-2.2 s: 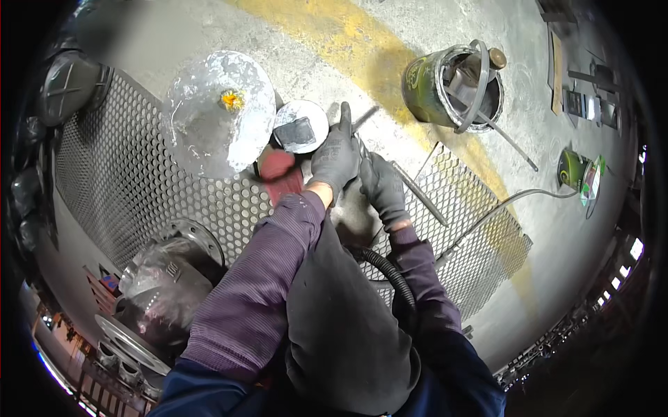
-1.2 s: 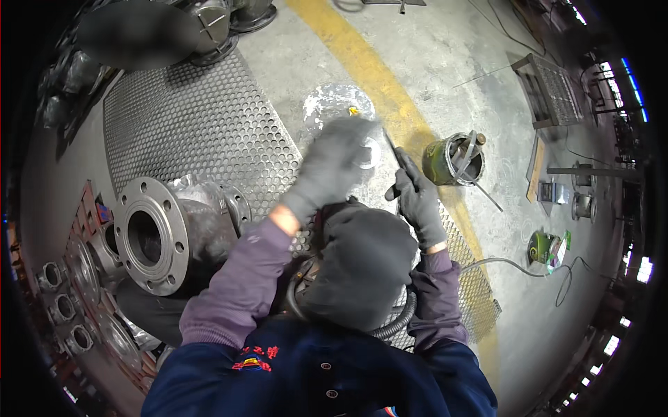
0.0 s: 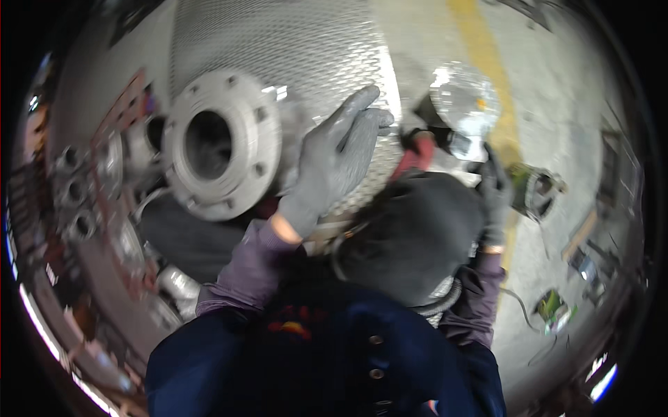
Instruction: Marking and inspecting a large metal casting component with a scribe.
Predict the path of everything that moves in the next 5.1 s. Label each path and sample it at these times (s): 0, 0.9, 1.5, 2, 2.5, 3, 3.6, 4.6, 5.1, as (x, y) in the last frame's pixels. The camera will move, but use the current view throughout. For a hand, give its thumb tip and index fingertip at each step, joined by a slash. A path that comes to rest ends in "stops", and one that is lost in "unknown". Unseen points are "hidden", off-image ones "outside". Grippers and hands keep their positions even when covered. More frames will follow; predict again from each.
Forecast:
large flanged metal casting: (238, 144) (263, 142) (311, 108) (342, 110) (334, 100) (334, 108) (324, 109) (309, 112) (257, 127)
thin metal scribe: hidden hidden (347, 4) (377, 3) hidden hidden hidden (465, 176) (452, 173)
left hand: (374, 122)/(368, 91) (179, 143)/(198, 132) (247, 119)/(238, 87) (312, 90)/(312, 80) (293, 71)/(305, 56) (298, 81)/(296, 67) (283, 83)/(279, 60) (258, 106)/(259, 82) (184, 128)/(193, 108)
right hand: (486, 161)/(486, 144) (280, 90)/(275, 75) (350, 27)/(344, 18) (387, 25)/(380, 16) (446, 68)/(406, 21) (363, 71)/(377, 77) (363, 61)/(375, 57) (459, 198)/(451, 185) (455, 169)/(455, 161)

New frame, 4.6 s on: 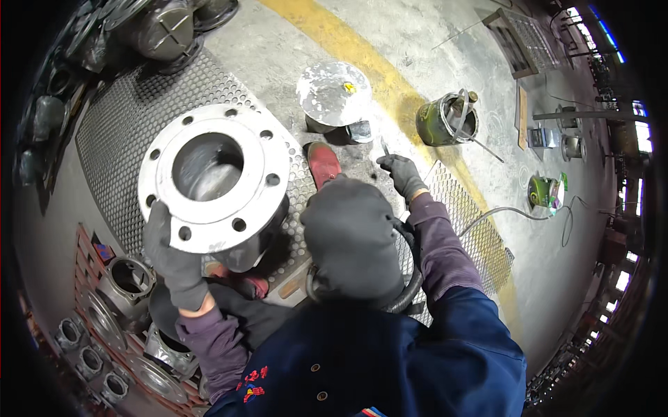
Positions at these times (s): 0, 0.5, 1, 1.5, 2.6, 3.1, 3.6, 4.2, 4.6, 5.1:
large flanged metal casting: (221, 188) (198, 214) (206, 217) (200, 216) (241, 233) (241, 220) (255, 229) (244, 234) stops
thin metal scribe: (385, 148) (371, 158) hidden hidden hidden hidden hidden hidden hidden hidden
dark gray sandpaper piece: (359, 130) (359, 130) hidden hidden (295, 152) (236, 169) hidden hidden hidden hidden
left hand: (174, 217)/(165, 196) (136, 262)/(134, 242) (157, 268)/(147, 249) (160, 233)/(156, 208) (185, 222)/(195, 199) (182, 213)/(185, 193) (193, 213)/(194, 205) (196, 232)/(191, 210) (199, 228)/(196, 202) (215, 233)/(188, 217)
right hand: (392, 169)/(379, 163) (373, 148)/(369, 141) (359, 130)/(354, 120) (355, 122)/(356, 104) (311, 132)/(308, 131) (240, 177)/(261, 164) (245, 189)/(253, 175) (249, 192)/(245, 187) (252, 185)/(256, 180) (261, 187)/(238, 176)

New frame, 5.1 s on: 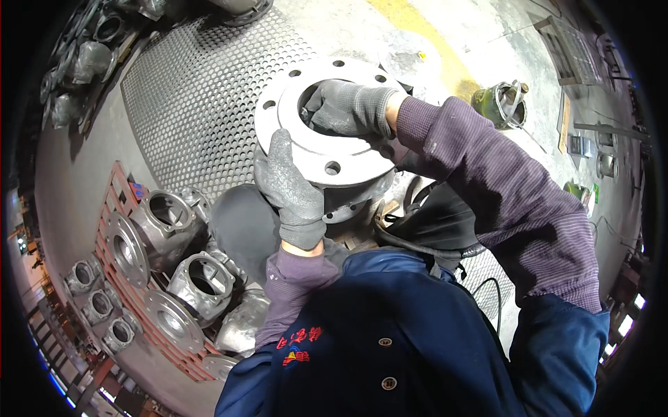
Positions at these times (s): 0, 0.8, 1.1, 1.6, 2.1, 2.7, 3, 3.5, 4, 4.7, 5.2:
large flanged metal casting: (334, 148) (335, 148) (321, 142) (293, 132) (307, 133) (285, 154) (272, 176) (253, 186) (246, 193) (236, 194) (228, 212)
dark gray sandpaper piece: hidden hidden (338, 61) (338, 45) (325, 30) hidden hidden hidden hidden hidden hidden
pencil grinder with black hose: hidden hidden hidden hidden hidden hidden hidden hidden (383, 210) (280, 156) (208, 178)
left hand: (309, 141)/(276, 129) (298, 132)/(287, 120) (293, 134)/(264, 119) (220, 136)/(224, 118) (299, 70)/(268, 74) (226, 126)/(220, 124) (219, 142)/(199, 143) (201, 176)/(188, 156) (199, 152)/(189, 152) (189, 153)/(175, 140) (172, 156)/(195, 140)
right hand: (342, 125)/(321, 112) (322, 132)/(319, 125) (347, 65)/(334, 60) (346, 56)/(336, 50) (328, 36)/(321, 38) (475, 141)/(474, 134) (458, 137)/(458, 129) (497, 141)/(495, 133) (378, 211)/(381, 198) (299, 162)/(285, 150) (222, 199)/(217, 168)

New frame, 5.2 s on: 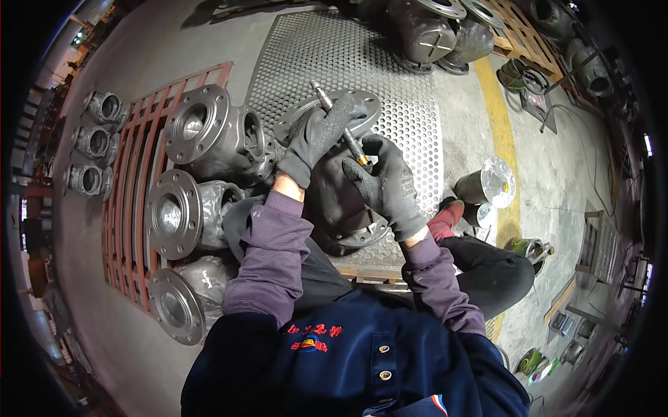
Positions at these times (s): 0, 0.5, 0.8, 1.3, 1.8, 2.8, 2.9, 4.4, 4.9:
large flanged metal casting: (334, 177) (330, 178) (336, 177) (363, 156) (373, 158) (361, 177) (361, 177) (368, 179) (354, 182)
pencil grinder with black hose: (351, 142) (346, 142) (349, 138) (337, 132) (345, 140) (399, 213) (400, 213) (410, 218) (423, 210)
left hand: (347, 104)/(357, 111) (345, 101)/(354, 109) (357, 106)/(361, 110) (357, 112)/(362, 122) (350, 110)/(362, 123) (358, 131)/(338, 108) (358, 131)/(338, 108) (378, 128)/(356, 102) (360, 136)/(353, 110)
right hand: (351, 164)/(364, 143) (339, 171)/(352, 167) (337, 155)/(348, 152) (355, 151)/(337, 165) (342, 151)/(340, 161) (413, 210)/(389, 208) (413, 208)/(391, 206) (419, 213)/(401, 238) (437, 227)/(425, 202)

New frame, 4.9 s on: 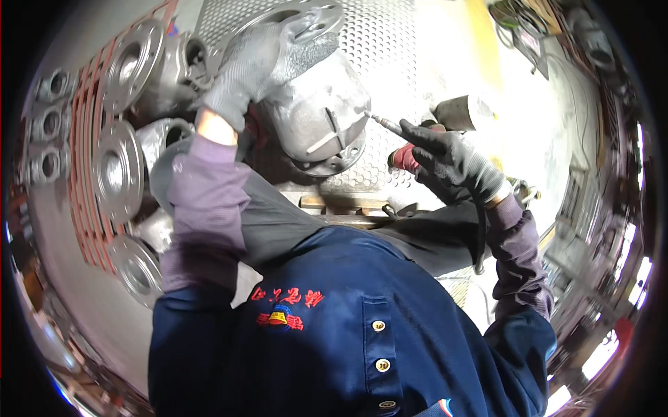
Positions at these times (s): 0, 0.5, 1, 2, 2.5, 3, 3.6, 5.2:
large flanged metal casting: (313, 99) hidden hidden hidden (280, 109) (282, 110) (279, 109) (310, 97)
pencil grinder with black hose: (402, 132) (354, 144) (333, 147) (336, 147) (337, 147) (336, 146) (339, 146) (328, 171)
right hand: (419, 153)/(404, 122) (389, 157)/(366, 143) (365, 163)/(354, 153) (357, 159)/(361, 155) (366, 155)/(351, 144) (366, 157)/(349, 142) (370, 166)/(348, 148) (328, 186)/(329, 186)

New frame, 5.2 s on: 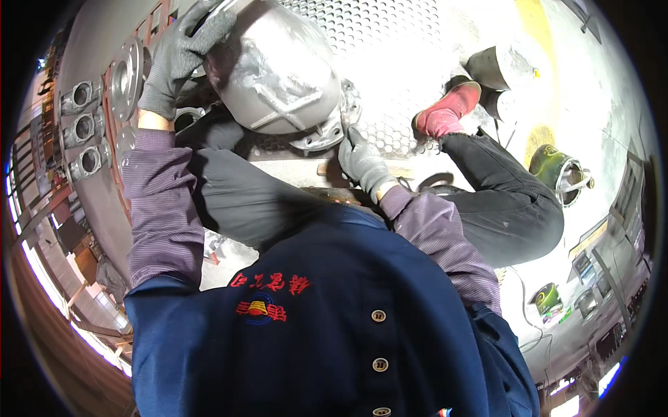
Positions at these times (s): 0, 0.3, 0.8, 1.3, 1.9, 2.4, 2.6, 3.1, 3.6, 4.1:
large flanged metal casting: (277, 71) (291, 57) (270, 64) (293, 57) (291, 67) (286, 63) (305, 48) (319, 41) (315, 21) (321, 31)
pencil grinder with black hose: (348, 136) (361, 121) (349, 110) (372, 118) (384, 132) (414, 129) (533, 87) (443, 90) (424, 100) (413, 106)
left hand: (216, 41)/(220, 5) outside (199, 13)/outside outside (253, 14)/outside outside outside outside outside outside
right hand: (348, 152)/(349, 151) (353, 138)/(354, 127) (341, 119)/(344, 116) (367, 130)/(369, 127) (392, 150)/(386, 145) (418, 135)/(418, 124) (524, 105)/(513, 99) (441, 99)/(439, 109) (512, 152)/(511, 142) (414, 114)/(416, 114)

